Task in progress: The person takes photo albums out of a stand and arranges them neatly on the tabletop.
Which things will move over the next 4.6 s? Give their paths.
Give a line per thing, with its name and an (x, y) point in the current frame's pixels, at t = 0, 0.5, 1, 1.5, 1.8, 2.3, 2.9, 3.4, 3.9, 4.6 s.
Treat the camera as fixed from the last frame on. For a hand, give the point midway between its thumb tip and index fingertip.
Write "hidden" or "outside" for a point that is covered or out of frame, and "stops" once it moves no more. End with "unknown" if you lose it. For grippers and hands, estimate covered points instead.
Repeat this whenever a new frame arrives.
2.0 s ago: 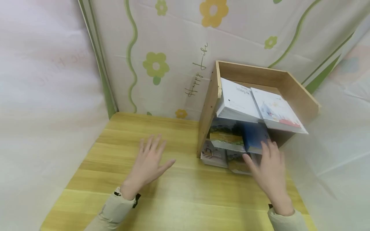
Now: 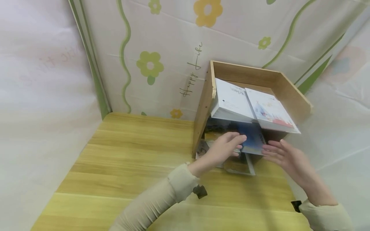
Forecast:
left hand: (244, 136) (258, 128) (266, 123) (267, 120) (266, 122) (265, 122) (265, 125) (262, 121) stops
right hand: (278, 142) (293, 134) (295, 127) (290, 124) stops

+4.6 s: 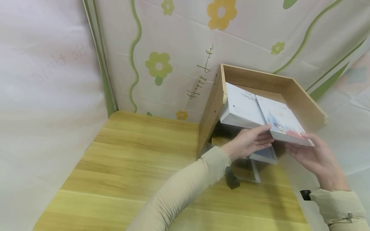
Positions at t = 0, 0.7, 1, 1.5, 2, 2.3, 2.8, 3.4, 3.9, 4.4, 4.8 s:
stack of photo albums with blue tent cover: (282, 119) (284, 122) (285, 122) (286, 123) (288, 124) (290, 125) (293, 129) (294, 130) (296, 134) (294, 139) (290, 139)
left hand: (273, 129) (275, 132) (276, 133) (277, 134) (283, 138) (287, 141) (290, 147) (288, 149) (286, 153) (283, 160) (276, 159)
right hand: (301, 133) (303, 136) (303, 138) (306, 140) (308, 141) (312, 142) (316, 146) (320, 151) (320, 156) (318, 164) (310, 166)

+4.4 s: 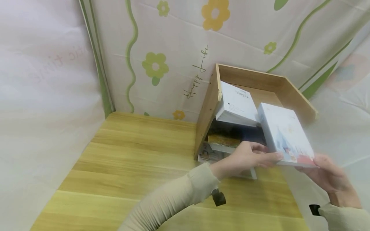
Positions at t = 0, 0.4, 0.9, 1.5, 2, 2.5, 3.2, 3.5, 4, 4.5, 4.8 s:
stack of photo albums with blue tent cover: (287, 134) (283, 134) (278, 133) (270, 135) (264, 136) (262, 138) (255, 144) (250, 146) (242, 148) (236, 149) (232, 150)
left hand: (276, 154) (269, 154) (260, 154) (250, 157) (245, 157) (242, 159) (233, 164) (228, 166) (220, 168) (215, 169) (212, 169)
right hand: (309, 158) (302, 160) (290, 162) (281, 164) (275, 163) (271, 164) (264, 170) (258, 172) (250, 174) (245, 175) (241, 175)

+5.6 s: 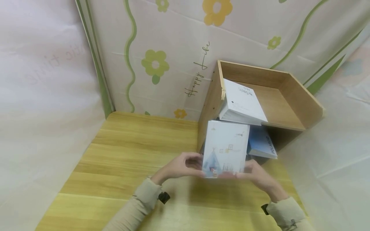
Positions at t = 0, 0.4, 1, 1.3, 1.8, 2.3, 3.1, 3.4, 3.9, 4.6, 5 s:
stack of photo albums with blue tent cover: (225, 150) (220, 149) (204, 148) (197, 149) (188, 147) (183, 146) (174, 143) (170, 142) (162, 140) (153, 140) (145, 140)
left hand: (205, 169) (199, 170) (182, 171) (176, 170) (168, 167) (163, 162) (156, 157) (154, 155) (150, 155) (141, 153) (132, 150)
right hand: (235, 175) (229, 175) (213, 174) (207, 174) (197, 171) (191, 171) (180, 162) (177, 162) (170, 158) (166, 157) (158, 155)

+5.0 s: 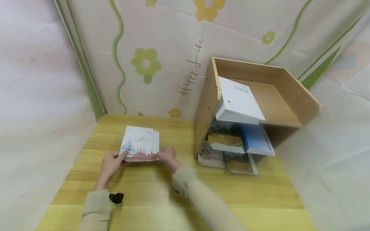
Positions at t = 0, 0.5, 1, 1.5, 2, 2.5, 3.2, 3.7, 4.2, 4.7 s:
stack of photo albums with blue tent cover: (139, 143) (134, 144) (130, 141) (125, 138) stops
left hand: (126, 155) (120, 154) (114, 151) (108, 150) (99, 148) (99, 150) (95, 147) (105, 144) (125, 147) (150, 147)
right hand: (153, 159) (146, 158) (143, 154) (144, 146) (143, 145) (142, 146) (148, 145) (154, 142) (168, 145) (182, 152)

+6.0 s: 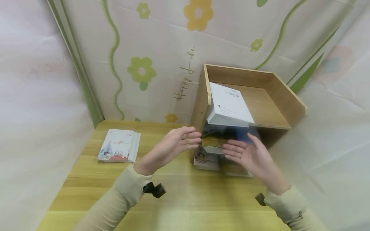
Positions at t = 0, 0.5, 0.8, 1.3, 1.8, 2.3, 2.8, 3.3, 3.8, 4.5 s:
left hand: (194, 129) (210, 120) (216, 118) (216, 116) (217, 113) stops
right hand: (239, 137) (246, 127) (249, 125) (248, 122) (246, 121) stops

